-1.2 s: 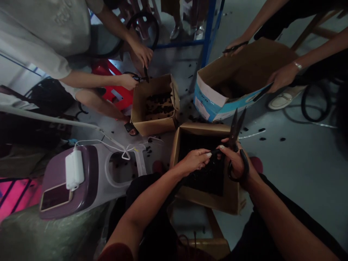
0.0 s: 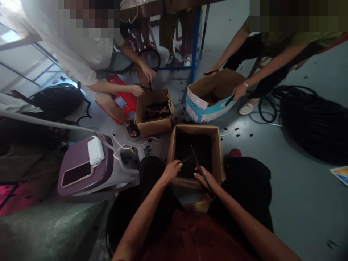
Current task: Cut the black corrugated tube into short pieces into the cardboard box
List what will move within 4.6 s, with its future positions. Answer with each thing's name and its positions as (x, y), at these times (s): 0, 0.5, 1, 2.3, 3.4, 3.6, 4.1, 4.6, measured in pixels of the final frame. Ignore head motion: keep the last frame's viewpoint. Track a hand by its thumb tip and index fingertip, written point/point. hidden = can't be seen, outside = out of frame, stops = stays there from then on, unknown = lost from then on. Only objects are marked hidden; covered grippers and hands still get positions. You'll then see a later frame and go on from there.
black scissors: (201, 171) (211, 187) hidden (205, 183) (210, 186) (208, 186) stops
black corrugated tube: (184, 161) (185, 165) (187, 166) (189, 166) (195, 170) stops
left hand: (182, 164)/(184, 165) (185, 170)/(184, 168) (186, 171)/(186, 168) (187, 176)/(188, 166) (195, 180)/(195, 169) (194, 180)/(195, 169) (195, 178)/(195, 172) (193, 178)/(194, 172)
right hand: (195, 174)/(196, 171) (206, 185)/(204, 187) unknown

